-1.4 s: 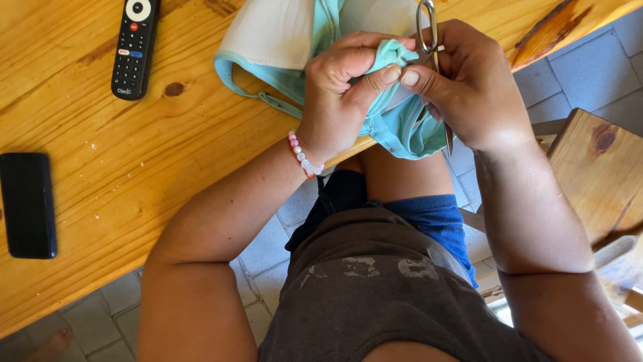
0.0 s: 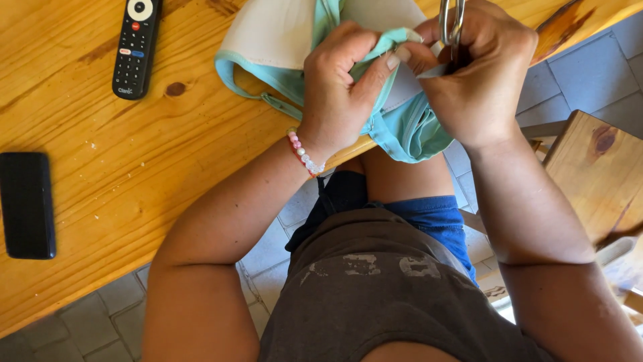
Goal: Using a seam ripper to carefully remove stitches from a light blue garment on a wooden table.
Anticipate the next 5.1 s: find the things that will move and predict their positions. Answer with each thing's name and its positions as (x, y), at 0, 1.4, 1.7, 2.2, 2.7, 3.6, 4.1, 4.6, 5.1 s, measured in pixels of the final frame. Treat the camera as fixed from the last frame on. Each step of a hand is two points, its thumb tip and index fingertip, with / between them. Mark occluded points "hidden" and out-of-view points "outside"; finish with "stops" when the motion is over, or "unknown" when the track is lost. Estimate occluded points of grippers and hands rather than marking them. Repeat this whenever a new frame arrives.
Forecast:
light blue and white bra: (337, 60) (326, 69) (328, 68) stops
silver metal scissors: (451, 40) (458, 38) (447, 45) (448, 46) (443, 49) (423, 58) (425, 54) (431, 54) (426, 56)
left hand: (400, 51)/(404, 44) (386, 45)/(392, 49) (386, 46)/(396, 43) (387, 48)/(398, 52) (390, 51)/(403, 55) (398, 56)/(406, 37) (391, 51)/(404, 41) (395, 52)/(404, 31) (398, 59)/(407, 36)
right hand: (398, 30)/(419, 51) (420, 53)/(458, 47) (391, 55)/(447, 32) (394, 51)/(448, 30) (389, 59)/(426, 43) (393, 61)/(388, 29) (390, 60)/(396, 18) (392, 62)/(404, 13) (391, 64)/(399, 23)

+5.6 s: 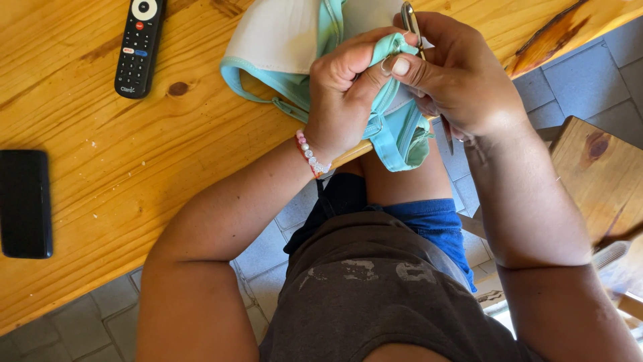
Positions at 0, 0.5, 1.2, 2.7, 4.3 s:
light blue and white bra: (334, 65) (334, 68) (330, 67) (328, 71) (328, 82)
silver metal scissors: (423, 58) (424, 60) (432, 60) hidden (466, 44)
left hand: (397, 57)/(411, 41) (401, 55)/(413, 41) (393, 50)/(401, 58) (381, 50)/(388, 48) (405, 71)/(402, 75)

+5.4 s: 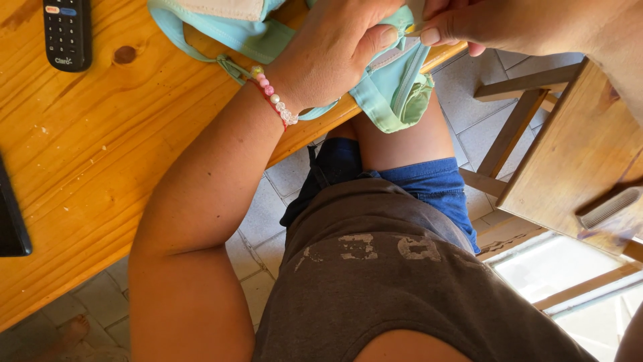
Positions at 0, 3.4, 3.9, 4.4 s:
light blue and white bra: (296, 35) (301, 23) stops
scissors with black and red handles: (416, 28) hidden hidden outside
left hand: (388, 30)/(375, 36) (420, 18)/(420, 20) (402, 1)/outside outside

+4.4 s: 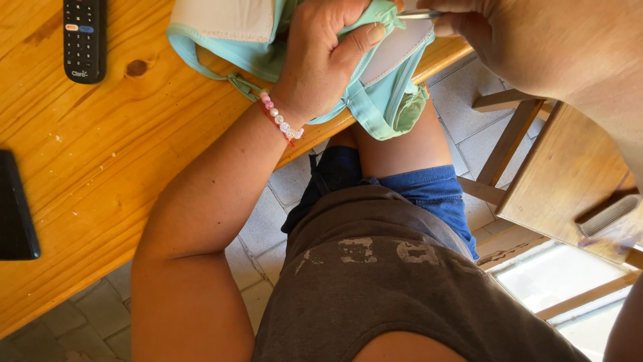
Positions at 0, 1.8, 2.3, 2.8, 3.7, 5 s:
light blue and white bra: (301, 45) (303, 44) (304, 44) (306, 42) (310, 35) (304, 40)
scissors with black and red handles: (427, 14) hidden (522, 65) (495, 62) (579, 7) (491, 53)
left hand: (386, 22)/(403, 13) (391, 21)/(404, 13) (394, 26)/(403, 19) (395, 23)/(408, 5) outside (375, 20)/(399, 8)
right hand: (456, 15)/(425, 7) (414, 23)/(432, 25) (412, 13)/(451, 21) (424, 14)/(442, 7) (456, 42)/(445, 51) (427, 31)/(435, 32)

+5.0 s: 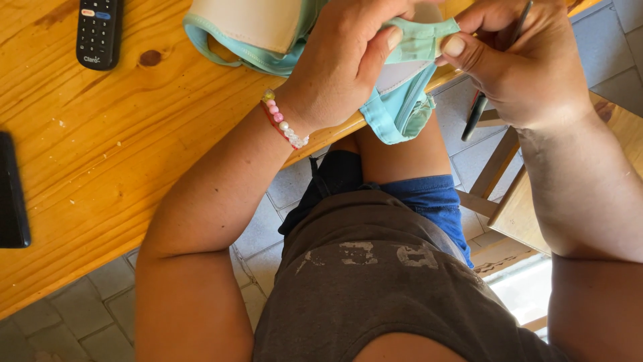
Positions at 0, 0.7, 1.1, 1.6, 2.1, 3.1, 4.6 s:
scissors with black and red handles: (497, 70) (512, 75) (515, 80) (482, 92) (479, 74) (474, 76) (477, 29)
left hand: (394, 31)/(418, 21) (372, 38)/(381, 25) (388, 16)/(359, 33) (421, 56)/(440, 21) (413, 43)/(385, 52) (400, 52)/(399, 50) (416, 30)/(390, 47)
right hand: (439, 46)/(445, 47) (464, 27)/(473, 35) (478, 25)/(486, 29) (468, 28)/(447, 36) (427, 29)/(443, 34) (443, 16)/(452, 7) (424, 42)/(436, 46)

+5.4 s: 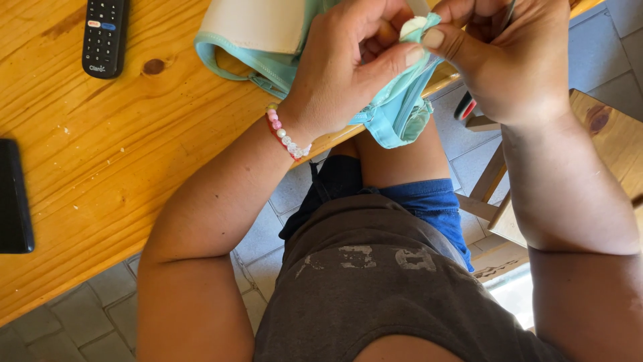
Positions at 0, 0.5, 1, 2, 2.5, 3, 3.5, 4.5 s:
scissors with black and red handles: (482, 75) (476, 81) (527, 61) (501, 78) (483, 79) (483, 77) (488, 82) (476, 87)
left hand: (419, 49)/(413, 36) (402, 40)/(411, 30) (403, 29)/(354, 47) (458, 18)/(449, 22) (442, 27)/(420, 43) (446, 28)/(442, 28) (435, 12)/(407, 40) (413, 43)/(394, 51)
right hand: (419, 30)/(440, 20) (438, 27)/(448, 13) outside/(526, 1) (457, 18)/(479, 14) (478, 7)/(493, 2) (459, 9)/(474, 15) (445, 29)/(456, 16) (417, 27)/(423, 43)

